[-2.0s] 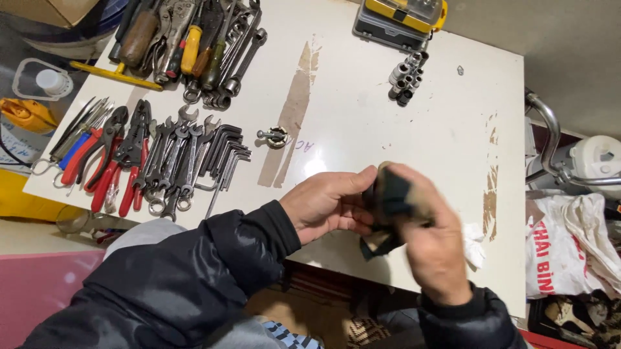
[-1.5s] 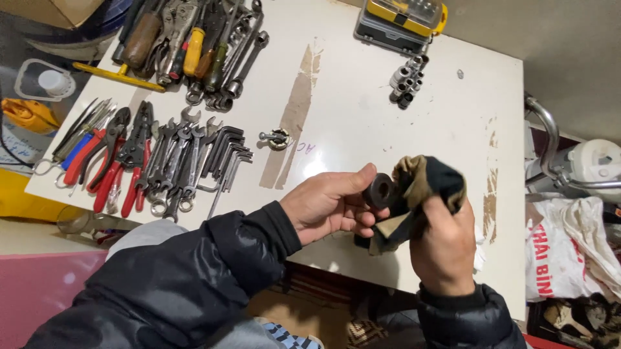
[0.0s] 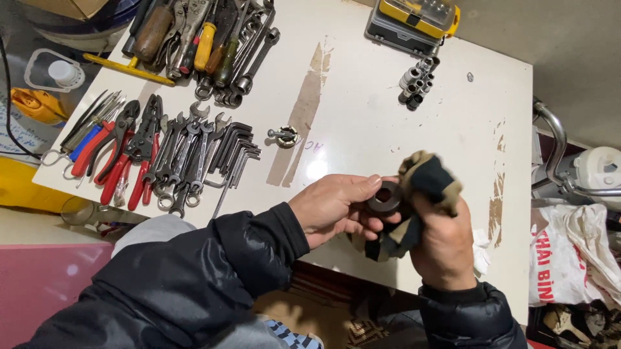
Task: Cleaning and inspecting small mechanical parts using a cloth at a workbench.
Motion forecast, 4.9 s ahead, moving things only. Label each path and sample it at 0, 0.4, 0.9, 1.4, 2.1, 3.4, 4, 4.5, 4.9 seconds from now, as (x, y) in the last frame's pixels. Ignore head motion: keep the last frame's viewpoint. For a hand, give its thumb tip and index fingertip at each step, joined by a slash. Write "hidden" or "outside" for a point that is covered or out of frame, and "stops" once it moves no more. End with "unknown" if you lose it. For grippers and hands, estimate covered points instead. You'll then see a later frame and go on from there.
black and tan striped cloth: (419, 199) (396, 207) (398, 201) (405, 202) (392, 212) (395, 225) (395, 259) (389, 221) (391, 259)
dark notched ring socket: (384, 198) hidden hidden hidden hidden hidden (392, 192) (370, 199) (386, 198)
left hand: (382, 176)/(396, 194) (381, 187)/(386, 202) (384, 182)/(392, 197) (388, 183)/(396, 202) (371, 172)/(389, 179) (386, 187)/(390, 196) (388, 207)/(400, 177) (379, 172)/(376, 210) (388, 215)/(396, 181)
right hand: (415, 185)/(409, 166) (380, 215)/(389, 171) (383, 203)/(385, 166) (400, 192)/(401, 169) (393, 222)/(388, 190) (391, 208)/(393, 190) (414, 196)/(400, 193) (382, 209)/(382, 193) (399, 210)/(394, 199)

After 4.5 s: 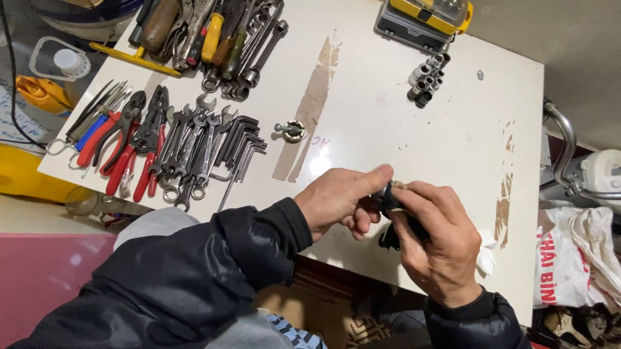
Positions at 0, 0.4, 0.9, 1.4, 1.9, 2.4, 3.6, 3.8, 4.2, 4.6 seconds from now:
black and tan striped cloth: (400, 218) (400, 256) (407, 213) (395, 254) (398, 208) (369, 217) (368, 210) (368, 210) (374, 207) (396, 181)
dark notched ring socket: (380, 196) (398, 194) (380, 189) (392, 190) (380, 191) (370, 147) (351, 122) (347, 119) (348, 128) (351, 137)
left hand: (391, 168)/(386, 207) (399, 212)/(409, 178) (386, 156)/(389, 204) (400, 202)/(406, 170) (391, 160)/(381, 206) (375, 135)/(380, 132) (353, 94)/(361, 127) (347, 90)/(358, 123) (346, 104)/(359, 126) (350, 118)/(359, 136)
right hand: (393, 206)/(394, 190) (409, 207)/(404, 196) (412, 207)/(411, 186) (400, 205)/(398, 194) (398, 201)/(396, 189) (359, 217)/(365, 192) (372, 191)/(379, 164) (362, 194)/(375, 173) (391, 209)/(399, 206) (442, 163)/(440, 162)

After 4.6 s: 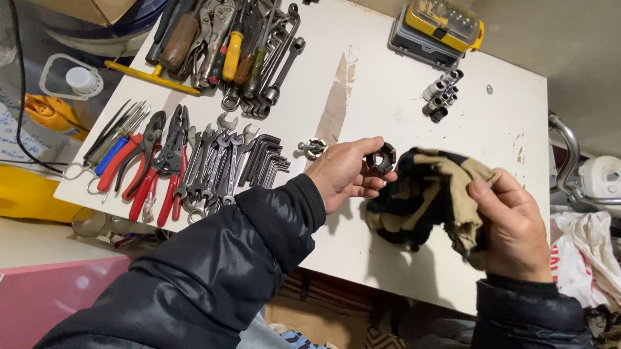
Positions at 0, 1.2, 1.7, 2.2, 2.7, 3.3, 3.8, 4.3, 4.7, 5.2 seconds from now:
black and tan striped cloth: (429, 202) (415, 206) (402, 214) (388, 228) (434, 207) (409, 221) (417, 219) (414, 223) (411, 229) (457, 225)
dark notched ring socket: (381, 158) (376, 185) (388, 181) (391, 178) (394, 174) hidden hidden hidden hidden (371, 181)
left hand: (381, 140)/(388, 157) (381, 167)/(382, 182) (400, 196)/(393, 162) (399, 181)/(389, 211) (401, 181)/(400, 165) (410, 179)/(408, 207) (416, 177)/(421, 208) (413, 192)/(411, 207) (414, 209)/(411, 216) (392, 192)/(376, 177)
right hand: (474, 184)/(470, 183) (445, 195)/(453, 180) (419, 194)/(412, 177) (403, 227)/(399, 211) (480, 202)/(473, 185) (410, 223)/(410, 201) (415, 228)/(429, 189) (428, 229)/(421, 203) (419, 221)/(426, 205) (477, 204)/(483, 195)

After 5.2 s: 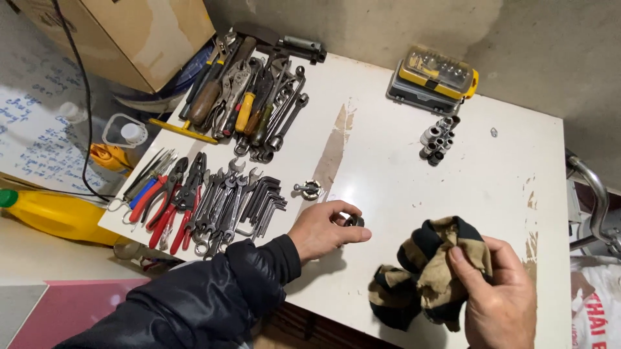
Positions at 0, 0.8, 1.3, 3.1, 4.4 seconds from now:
black and tan striped cloth: (435, 271) (447, 263) (420, 272) hidden (389, 281)
dark notched ring socket: (353, 223) (355, 125) (341, 100) (378, 71) (368, 99)
left hand: (369, 235)/(361, 219) (354, 135)/(348, 120) (335, 100)/(332, 95) (375, 82)/(367, 63) (298, 203)/(295, 201)
right hand: (456, 251)/(464, 242) (457, 259)/(449, 247) (434, 285)/(429, 287) unknown

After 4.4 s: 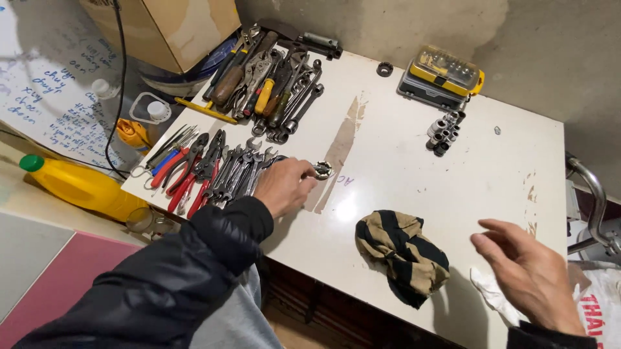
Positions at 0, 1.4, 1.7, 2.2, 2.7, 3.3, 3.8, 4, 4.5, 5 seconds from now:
black and tan striped cloth: (401, 254) (401, 254) (401, 254) (403, 250) (407, 238) (407, 243) (432, 221) (423, 221) (405, 224) (408, 208)
silver notched ring socket: (323, 171) (323, 171) (323, 171) (323, 171) (328, 165) (330, 153) hidden hidden hidden hidden
small chrome socket adapter: (318, 170) (324, 175) (338, 200) (338, 201) (331, 183) stops
left hand: (315, 181)/(312, 180) (320, 166)/(317, 175) (334, 191)/(319, 204) (336, 200)/(317, 200) (331, 175)/(323, 161) (338, 158)/(324, 161) (387, 187)/(381, 187) (404, 221)/(399, 211) (398, 222)/(411, 208) (402, 208)/(398, 212)
right hand: (476, 241)/(479, 222) (452, 249)/(458, 229) (445, 249)/(450, 229) (422, 264)/(429, 252) (414, 252)/(423, 227) (439, 229)/(431, 220) (476, 208)/(460, 194) (461, 214)/(448, 197) (405, 231)/(412, 191) (434, 235)/(417, 200)

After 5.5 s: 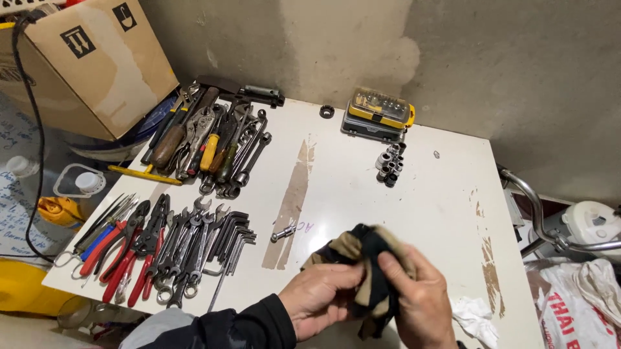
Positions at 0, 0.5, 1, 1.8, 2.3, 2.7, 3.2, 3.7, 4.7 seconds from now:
black and tan striped cloth: (364, 271) (348, 266) (352, 263) (354, 270) (353, 268) (370, 278) (354, 277) (354, 274) (365, 286)
left hand: (362, 274)/(359, 277) (358, 268)/(352, 272) (359, 263)/(352, 268) (367, 261)/(361, 277) (358, 252)/(353, 270) (373, 264)/(370, 278) (361, 261)/(358, 272) (354, 251)/(363, 258) (365, 261)/(370, 282)
right hand: (382, 258)/(381, 232) (355, 282)/(353, 254) (356, 284)/(351, 260) (359, 276)/(355, 259) (367, 273)/(368, 238) (385, 247)/(382, 243) (361, 276)/(358, 254) (355, 284)/(352, 258) (381, 262)/(377, 247)

